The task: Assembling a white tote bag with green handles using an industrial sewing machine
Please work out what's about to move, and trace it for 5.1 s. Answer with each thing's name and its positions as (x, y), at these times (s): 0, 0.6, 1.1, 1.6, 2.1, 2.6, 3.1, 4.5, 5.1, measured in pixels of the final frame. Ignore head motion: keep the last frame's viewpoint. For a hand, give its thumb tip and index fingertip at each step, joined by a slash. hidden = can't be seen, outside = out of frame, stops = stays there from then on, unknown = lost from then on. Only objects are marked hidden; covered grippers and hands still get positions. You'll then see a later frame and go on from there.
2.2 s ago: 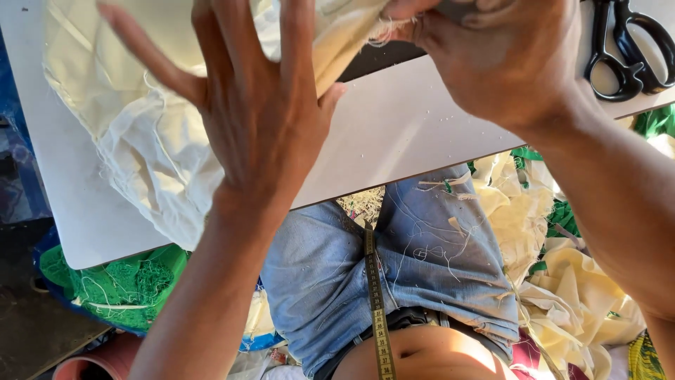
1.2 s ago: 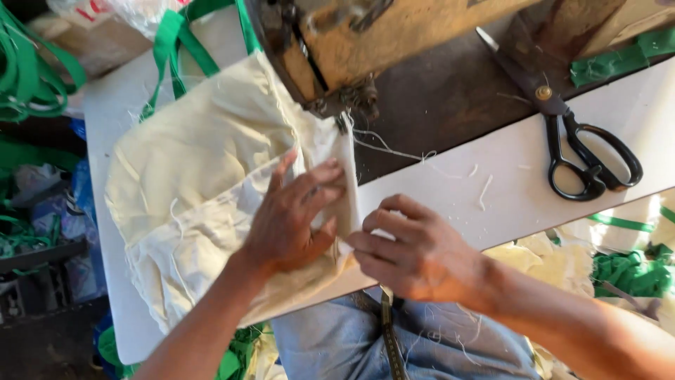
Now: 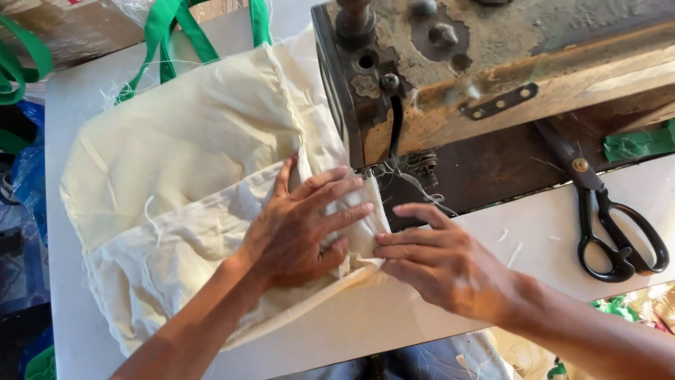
white tote bag with green handles: (211, 185) (212, 163) (210, 135) (199, 135) (205, 145) (212, 173) (211, 168) (196, 145) (196, 131)
left hand: (346, 238)/(372, 211) (344, 203)/(357, 187) (351, 232)/(358, 230) (381, 233)/(365, 238) (370, 226)/(362, 250) (365, 245)/(375, 251) (374, 237)/(375, 252) (363, 239)/(366, 195) (357, 213)/(360, 182)
right hand: (385, 271)/(388, 270) (434, 229)/(405, 194) (393, 220)/(387, 229) (393, 223)/(390, 232) (394, 236)/(388, 241) (399, 316)/(392, 237) (401, 314)/(388, 231) (380, 279)/(380, 201) (376, 266)/(377, 188)

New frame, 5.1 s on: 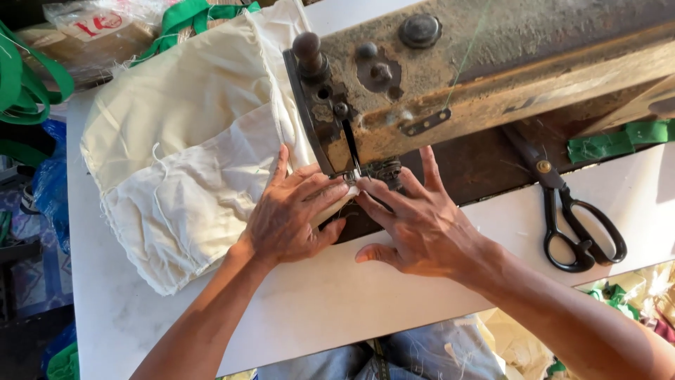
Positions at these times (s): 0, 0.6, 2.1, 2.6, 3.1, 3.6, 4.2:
left hand: (343, 214)/(345, 186) (343, 187)/(347, 185) unknown

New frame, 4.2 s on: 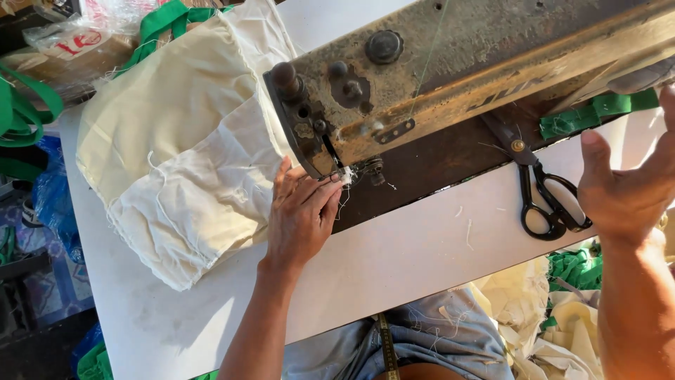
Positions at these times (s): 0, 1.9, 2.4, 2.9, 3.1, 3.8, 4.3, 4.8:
white tote bag with green handles: (190, 148) (194, 144) (195, 148) (216, 168) (235, 236) (265, 276) (287, 287) (259, 277)
left hand: (338, 187)/(342, 183) (338, 187)/(340, 185) (338, 187)/(338, 188) (220, 223)/(192, 189) (276, 298)/(232, 270) (275, 240)/(235, 198) (245, 224)/(255, 221) (220, 188)/(229, 189)

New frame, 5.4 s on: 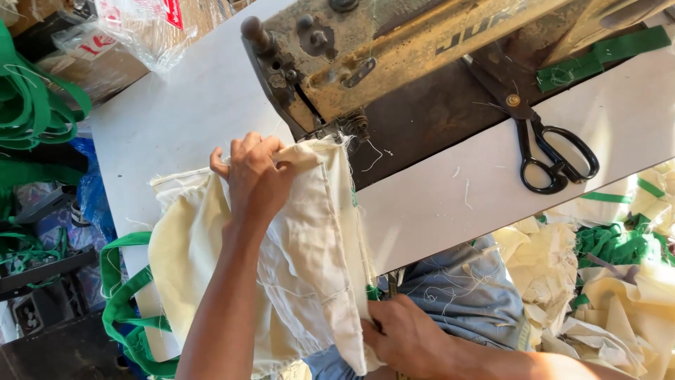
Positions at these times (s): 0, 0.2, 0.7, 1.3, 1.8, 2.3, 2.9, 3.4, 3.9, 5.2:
white tote bag with green handles: (269, 259) (268, 256) (291, 274) (292, 270) (289, 269) (286, 269) (287, 260) (282, 261) (288, 274) (274, 259)
left hand: (280, 163)/(281, 171) (271, 158)/(276, 158) (306, 163)/(299, 161) (315, 163)/(303, 164) (312, 164)/(321, 157) (290, 172)/(280, 175) (275, 156)/(295, 147) (313, 166)/(314, 164) (324, 201)/(318, 203) (350, 212)/(336, 169)
right hand: (356, 319)/(384, 336) (376, 303)/(392, 325) (370, 342)/(377, 328) (407, 329)/(413, 335) (403, 312)/(401, 318) (398, 323)/(388, 305) (401, 306)/(403, 323) (409, 305)/(427, 321) (409, 304)/(428, 322) (407, 316)/(416, 318)

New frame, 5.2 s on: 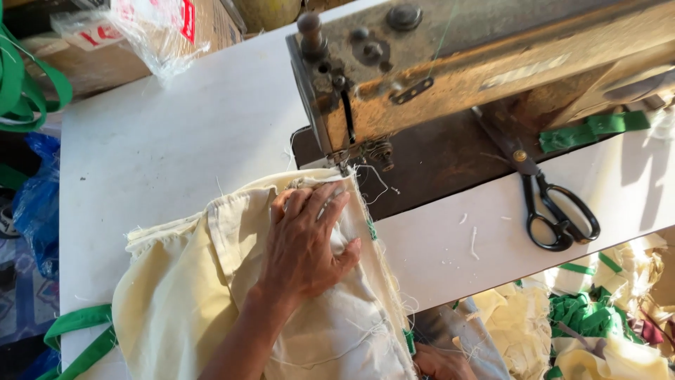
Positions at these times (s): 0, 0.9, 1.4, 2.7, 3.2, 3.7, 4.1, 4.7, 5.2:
white tote bag with green handles: (258, 290) (262, 251) (260, 295) (279, 234) (304, 235) (281, 280) (275, 287) (275, 289) (275, 279)
left hand: (356, 243)/(347, 194) (353, 229)/(339, 187) (351, 223)/(335, 183) (332, 179)/(335, 191) (335, 190)/(340, 179) (330, 176)/(338, 184) (338, 206)/(342, 169) (338, 212)/(342, 174) (334, 191)/(335, 160)
right hand: (402, 374)/(409, 377) (424, 322)/(437, 332) (407, 371)/(413, 379) unknown

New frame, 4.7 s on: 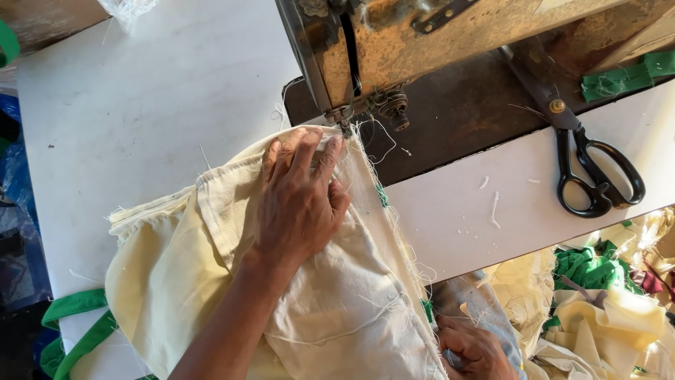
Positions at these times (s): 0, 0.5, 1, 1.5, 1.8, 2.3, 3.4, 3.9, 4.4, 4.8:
white tote bag with green handles: (269, 269) (268, 258) (277, 270) (295, 258) (279, 268) (257, 257) (241, 281) (238, 311) (238, 311) (270, 292)
black-handled tailor scissors: (570, 131) (570, 131) (570, 131) (570, 131) (570, 131) (570, 131) (572, 146) (582, 148) (592, 149) (645, 195)
left hand: (335, 183)/(339, 138) (329, 158)/(330, 121) (144, 335)/(63, 325) outside outside (160, 260)/(60, 248) (356, 313)/(355, 300) outside outside (386, 377)/outside
right hand: (426, 348)/(437, 357) (416, 317)/(445, 337) (432, 348)/(413, 338) (448, 312)/(455, 319) (433, 331)/(436, 336) (393, 355)/outside (583, 180)/(598, 155) unknown

